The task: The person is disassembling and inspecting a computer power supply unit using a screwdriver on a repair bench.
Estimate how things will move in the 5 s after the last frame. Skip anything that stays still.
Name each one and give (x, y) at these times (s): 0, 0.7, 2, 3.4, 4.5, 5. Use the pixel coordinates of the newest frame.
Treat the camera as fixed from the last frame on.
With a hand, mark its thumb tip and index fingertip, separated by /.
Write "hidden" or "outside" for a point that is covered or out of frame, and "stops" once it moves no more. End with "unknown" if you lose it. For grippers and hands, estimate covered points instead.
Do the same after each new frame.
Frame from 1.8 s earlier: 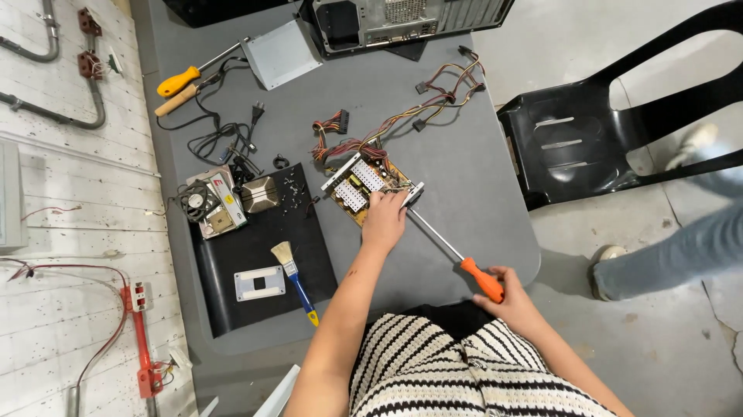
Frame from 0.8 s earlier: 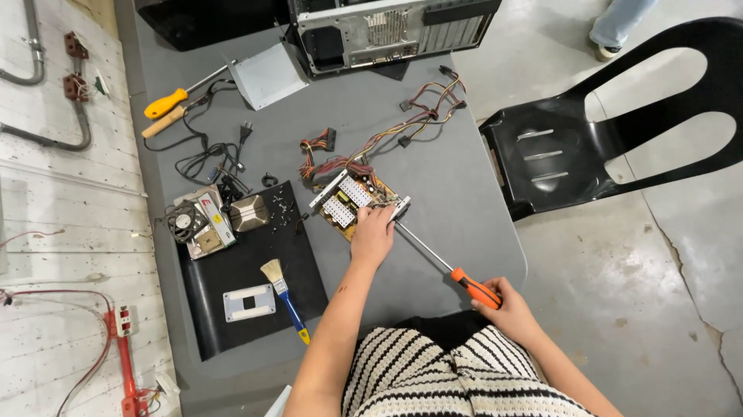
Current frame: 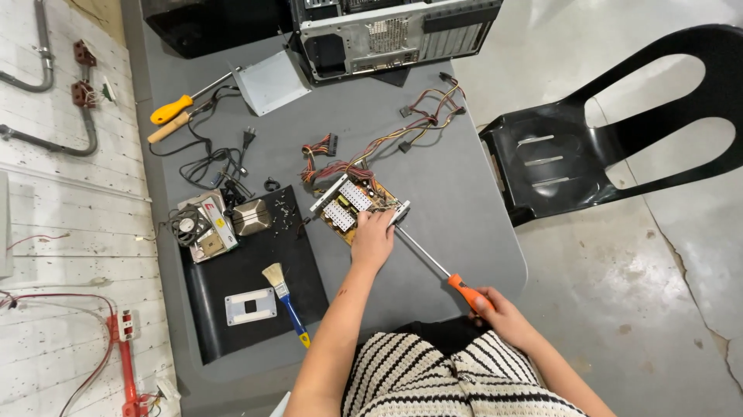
orange-handled screwdriver: (452, 278) (458, 269) (459, 270) (462, 246) stops
open power supply unit with cables: (355, 207) (354, 208) (356, 208) (375, 241) stops
left hand: (391, 227)/(394, 212) (390, 227)/(393, 214) (393, 228)/(395, 217) (323, 261)/(333, 259) (354, 247)/(342, 239) (353, 247)/(340, 237)
right hand: (477, 297)/(469, 294) (468, 305)/(486, 276) (470, 288)/(471, 271) (428, 241)/(418, 235) (389, 230)/(405, 214) (394, 228)/(404, 212)

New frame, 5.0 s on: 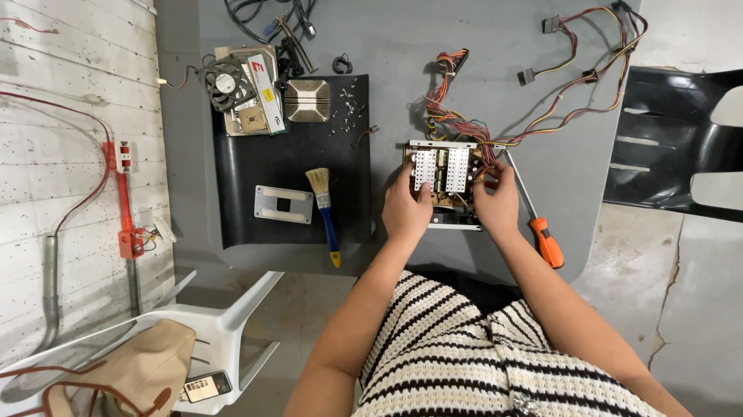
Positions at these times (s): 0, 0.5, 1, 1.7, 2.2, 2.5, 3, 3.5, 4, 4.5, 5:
left hand: (426, 187)/(411, 167) (373, 170)/(368, 159) (332, 114)/(336, 111) (340, 123)/(339, 119) (348, 155)/(345, 154) (348, 160)/(343, 154) (331, 137)/(331, 130) (334, 96)/(332, 87) (338, 101)/(335, 94) (332, 142)/(326, 148) (338, 161)/(342, 159)
right hand: (479, 180)/(496, 164) (513, 198)/(515, 184) (484, 239)/(490, 218) (483, 240)/(489, 218) (484, 237)/(492, 218) (484, 237)/(492, 218) (484, 237)/(493, 218) stops

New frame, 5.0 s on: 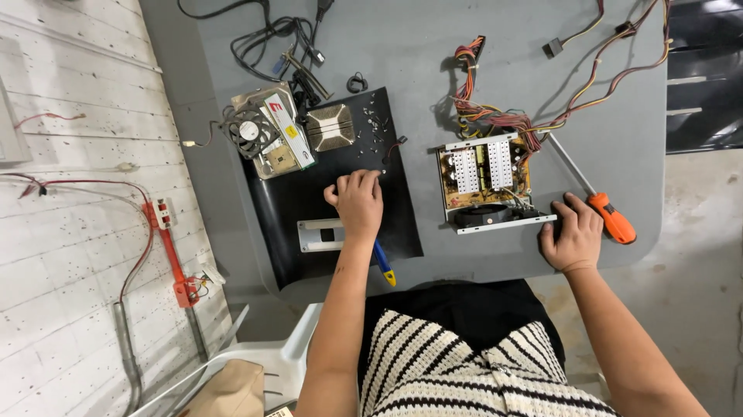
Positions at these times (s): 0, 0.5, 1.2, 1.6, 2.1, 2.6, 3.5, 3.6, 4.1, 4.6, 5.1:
left hand: (373, 179)/(377, 175) (356, 111)/(359, 106) (363, 109)/(368, 108) (362, 126)/(369, 127) (364, 129)/(368, 128) (375, 134)/(370, 130) (361, 158)/(376, 150) (363, 155)/(380, 150) (364, 159)/(364, 166) (365, 179)/(366, 178) (365, 178)/(368, 175)

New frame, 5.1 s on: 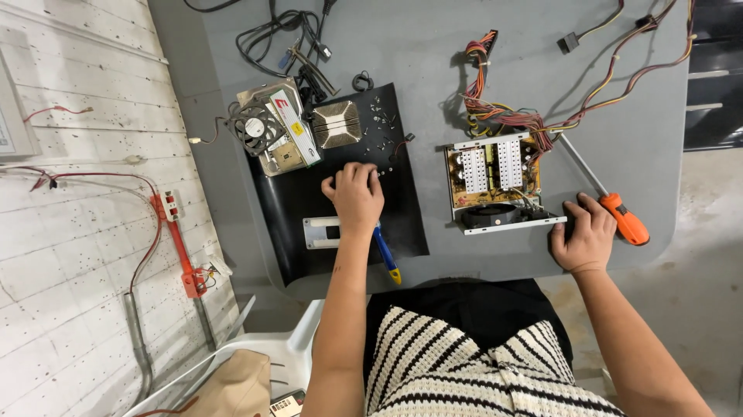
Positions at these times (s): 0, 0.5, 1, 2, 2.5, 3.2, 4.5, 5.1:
orange-handled screwdriver: (608, 197) (608, 197) (608, 197) (608, 197) (608, 197) (710, 231) outside outside
small silver screw: hidden hidden hidden hidden hidden (600, 299) (606, 281) (492, 191)
left hand: (372, 174)/(375, 171) (380, 136)/(390, 129) (364, 133)/(371, 123) (378, 116)/(380, 117) (374, 161)/(376, 162) (618, 310)/(599, 291) (601, 284)/(601, 282) (500, 197)/(482, 180)
right hand: (560, 222)/(569, 203) (561, 222)/(570, 204) (563, 222)/(571, 203) (562, 222)/(570, 204) (563, 222)/(570, 203) outside outside outside

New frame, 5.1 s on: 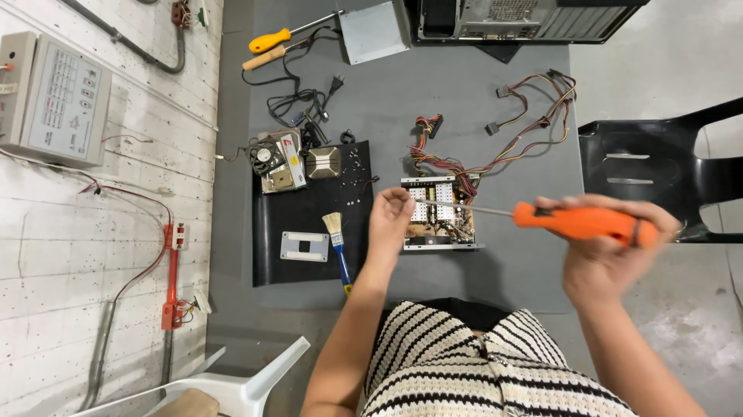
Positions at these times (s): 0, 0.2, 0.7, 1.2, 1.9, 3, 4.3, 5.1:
orange-handled screwdriver: (525, 214) (468, 186) (405, 171) (409, 170) (409, 165) (406, 167) (400, 174) (400, 170)
left hand: (415, 204)/(404, 193) (398, 194)/(396, 191) (398, 201)/(403, 191) (400, 197)/(405, 187) (389, 188)/(390, 174) (414, 178)/(415, 162) (407, 188)/(386, 130) (410, 186)/(390, 134)
right hand: (610, 242)/(624, 210) (485, 200)/(517, 162) (393, 180)/(401, 153) (398, 174)/(409, 151) (393, 165)/(419, 160) (403, 175)/(420, 159) (402, 182)/(414, 158) (395, 169)/(406, 153)

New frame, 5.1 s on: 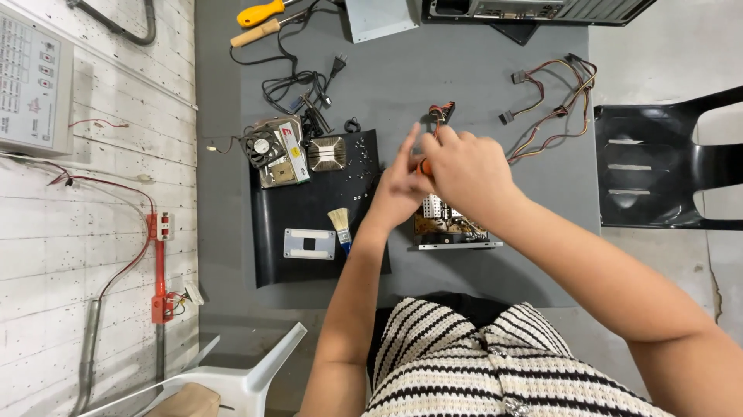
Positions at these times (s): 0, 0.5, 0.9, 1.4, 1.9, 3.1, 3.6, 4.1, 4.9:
orange-handled screwdriver: (425, 168) (424, 170) (422, 175) (420, 165) (519, 160) (581, 235) stops
left hand: (434, 185)/(415, 128) (428, 182)/(406, 128) (433, 182)/(413, 130) (431, 176)/(406, 140) (427, 198)/(424, 184) (485, 230)/(481, 226) (474, 236)/(475, 231) (478, 234)/(474, 233) (467, 230)/(467, 231)
right hand: (424, 170)/(436, 151) (439, 180)/(435, 169) (440, 182)/(437, 163) (423, 178)/(431, 158) (555, 164)/(566, 144) (643, 259)/(616, 255) (644, 259)/(619, 254) stops

